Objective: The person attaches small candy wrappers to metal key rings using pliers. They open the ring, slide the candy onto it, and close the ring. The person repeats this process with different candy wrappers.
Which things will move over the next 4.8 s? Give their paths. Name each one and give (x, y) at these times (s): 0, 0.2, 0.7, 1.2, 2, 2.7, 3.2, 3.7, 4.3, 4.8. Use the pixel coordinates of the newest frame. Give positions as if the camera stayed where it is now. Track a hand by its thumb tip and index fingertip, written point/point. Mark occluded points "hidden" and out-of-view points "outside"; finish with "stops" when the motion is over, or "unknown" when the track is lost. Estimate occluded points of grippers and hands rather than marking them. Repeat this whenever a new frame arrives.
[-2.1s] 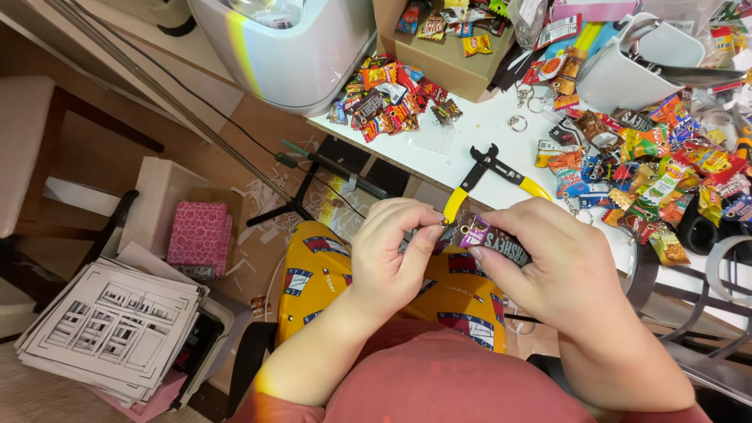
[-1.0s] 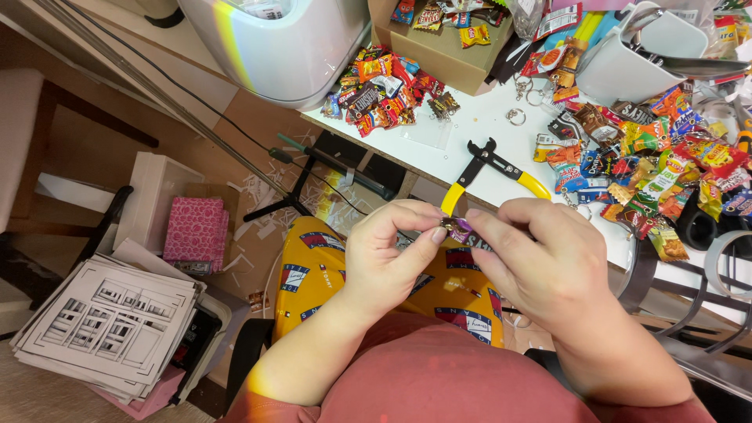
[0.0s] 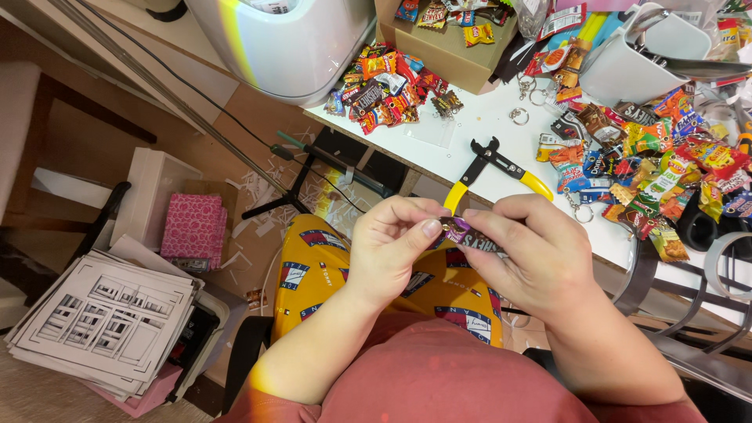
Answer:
brown and purple Hershey's candy wrapper: (477, 237) (483, 233) (459, 221) hidden hidden (457, 237) (451, 228) (451, 230) (449, 243) (447, 241)
left hand: (437, 227)/(429, 225) (439, 226)/(432, 225) (436, 220)/(422, 179) (442, 223)/(425, 178) (441, 223)/(436, 181) (439, 213)/(445, 212) (433, 215)/(441, 212) (442, 218)/(446, 214) (450, 235)/(454, 223) (441, 223)/(447, 213)
right hand: (470, 238)/(470, 215) (465, 240)/(476, 205) (473, 224)/(462, 203) (455, 217)/(448, 213) (454, 215)/(452, 211) (456, 219)/(454, 213) (454, 219)/(451, 204) (452, 218)/(448, 206) (452, 218)/(455, 218) (493, 202)/(483, 190)

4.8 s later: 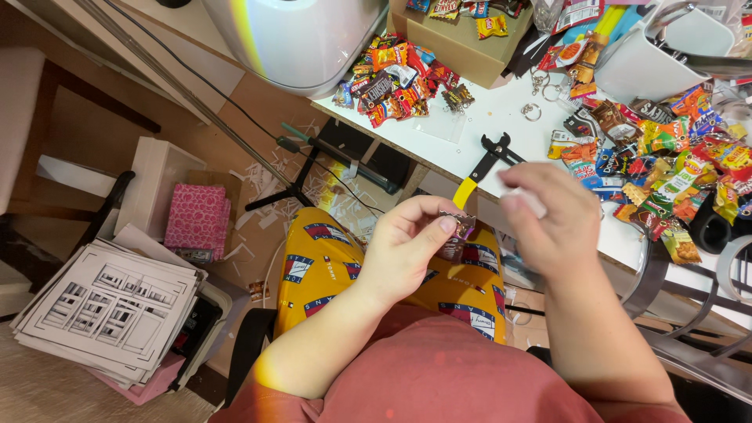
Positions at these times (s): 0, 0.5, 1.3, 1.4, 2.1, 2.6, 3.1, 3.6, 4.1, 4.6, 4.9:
brown and purple Hershey's candy wrapper: (456, 237) (455, 234) (410, 202) (408, 202) (418, 207) (445, 223) (462, 218) (466, 224) (474, 225) (481, 231) (481, 230)
yellow-handled black pliers: (498, 156) (500, 155) (484, 218) (486, 224) (542, 241) (474, 225) (482, 231) (486, 239) (489, 247) stops
left hand: (451, 219)/(457, 209) (450, 218)/(454, 212) (403, 180)/(407, 172) (394, 175)/(400, 172) (399, 182)/(405, 176) (440, 203)/(444, 197) (448, 216)/(450, 209) (453, 220)/(454, 215) (455, 224)/(461, 214) (458, 233)/(462, 228) (460, 236)/(464, 229)
right hand: (504, 198)/(495, 186) (519, 168)/(523, 152) (498, 242)/(490, 226) (496, 243)/(478, 226) (554, 259)/(508, 232) (458, 232)/(481, 199) (465, 234)/(492, 206) (469, 242)/(496, 216) (469, 249)/(513, 235) (458, 258)/(520, 245) (460, 258)/(517, 242)

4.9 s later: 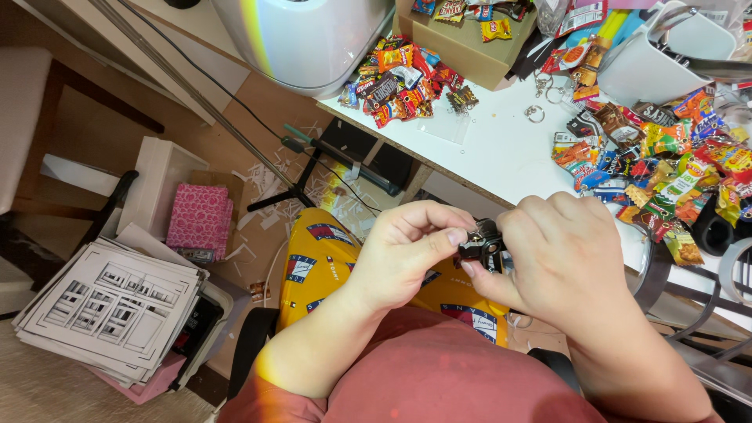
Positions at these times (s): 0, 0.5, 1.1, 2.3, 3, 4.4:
brown and purple Hershey's candy wrapper: (483, 230) (484, 233) (472, 245) hidden hidden (473, 253)
left hand: (462, 237)/(467, 230) (463, 238)/(466, 235) (465, 235)/(449, 195) (472, 245)/(461, 214) (471, 249)/(458, 219) (468, 236)/(459, 198)
right hand: (462, 258)/(518, 242) (461, 260)/(521, 245) (467, 257)/(516, 238) (466, 268)/(526, 250) (475, 271)/(526, 257) (471, 250)/(529, 248)

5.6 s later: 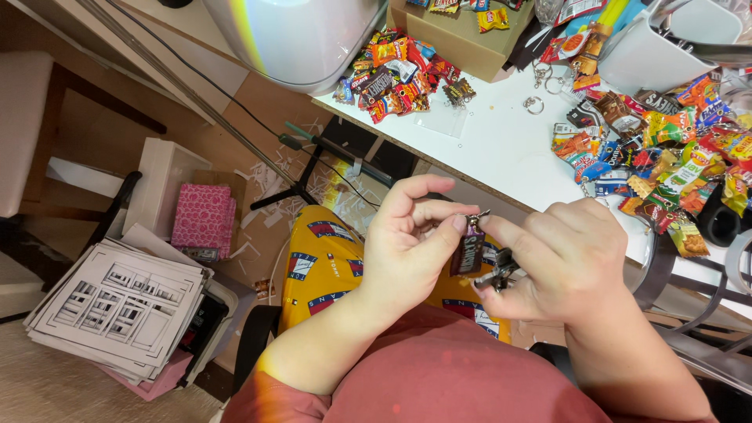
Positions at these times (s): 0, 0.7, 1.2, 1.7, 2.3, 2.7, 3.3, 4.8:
yellow-handled black pliers: (499, 273) (496, 244) (493, 248) (497, 254) (502, 255) (500, 259) (492, 256) (477, 251)
left hand: (463, 220)/(452, 187) (466, 224)/(462, 186) (468, 228)/(462, 187) (475, 240)/(471, 199) (476, 239)/(466, 194) (479, 244)/(472, 195) (473, 246)/(462, 197) (451, 242)/(423, 218)
right hand: (480, 285)/(486, 224) (479, 241)/(527, 240) (476, 242)/(524, 244) (481, 253)/(524, 246) (488, 255)/(538, 251) (485, 263)/(533, 249) (481, 265)/(520, 247) (466, 252)/(508, 248)

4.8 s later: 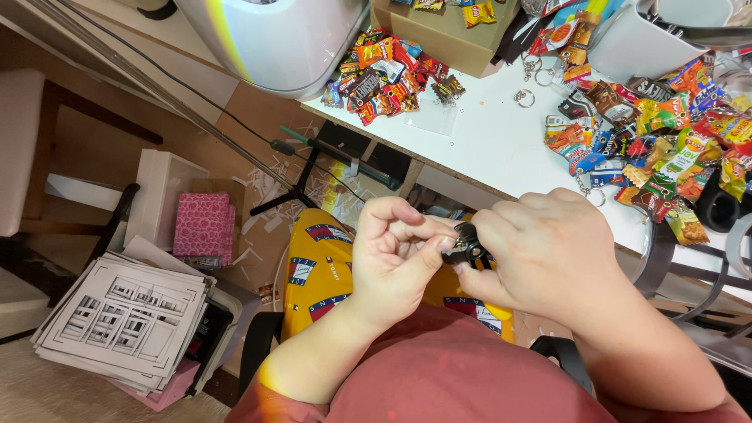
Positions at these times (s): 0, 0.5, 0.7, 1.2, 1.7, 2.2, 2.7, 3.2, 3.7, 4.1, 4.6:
yellow-handled black pliers: (472, 250) (475, 254) (474, 253) (475, 252) (508, 231) (486, 223) (473, 247) (478, 241) (478, 242) (479, 241) (478, 248)
left hand: (445, 243)/(416, 220) (447, 248)/(410, 235) (446, 248)/(409, 235) (443, 247)/(407, 234) (435, 216)/(407, 198) (450, 235)/(423, 199) (444, 224)/(416, 196) (450, 237)/(431, 190) (449, 235)/(436, 200) (450, 237)/(438, 207) (447, 239)/(437, 200)
right hand: (462, 252)/(504, 245) (466, 265)/(496, 243) (471, 259)/(494, 245) (471, 257)/(500, 248) (481, 234)/(483, 215) (464, 220)/(474, 214) (467, 250)/(500, 248) (471, 241)/(503, 238) (471, 237)/(507, 240) (470, 240)/(503, 237) (468, 250)/(504, 246)

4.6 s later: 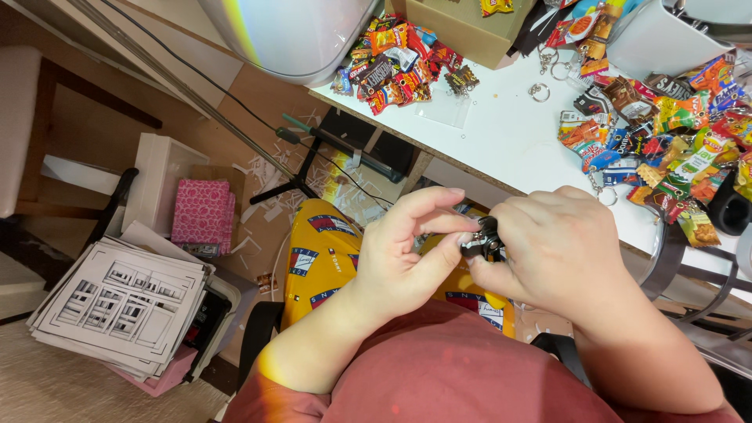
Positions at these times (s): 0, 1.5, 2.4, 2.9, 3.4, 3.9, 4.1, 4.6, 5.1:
yellow-handled black pliers: (489, 244) (480, 249) (486, 265) (482, 268) (494, 253) (483, 277) (484, 278) (486, 281) (485, 284)
metal key ring with chain: hidden hidden (456, 213) (456, 213) (450, 215) (445, 214) (448, 219) (433, 222) (445, 230)
left hand: (460, 235)/(451, 194) (458, 244)/(455, 207) (450, 222)/(431, 176) (445, 216)/(433, 178) (443, 216)/(429, 183) (433, 209)/(421, 181) (438, 221)/(428, 180) (428, 222)/(455, 188) (429, 229)/(436, 229)
right hand: (478, 246)/(516, 243) (476, 253)/(510, 246) (445, 275)/(478, 221) (443, 278)/(467, 217) (467, 286)/(483, 207) (461, 299)/(449, 240) (463, 298)/(451, 239) (459, 299)/(453, 247) (455, 303)/(457, 253)

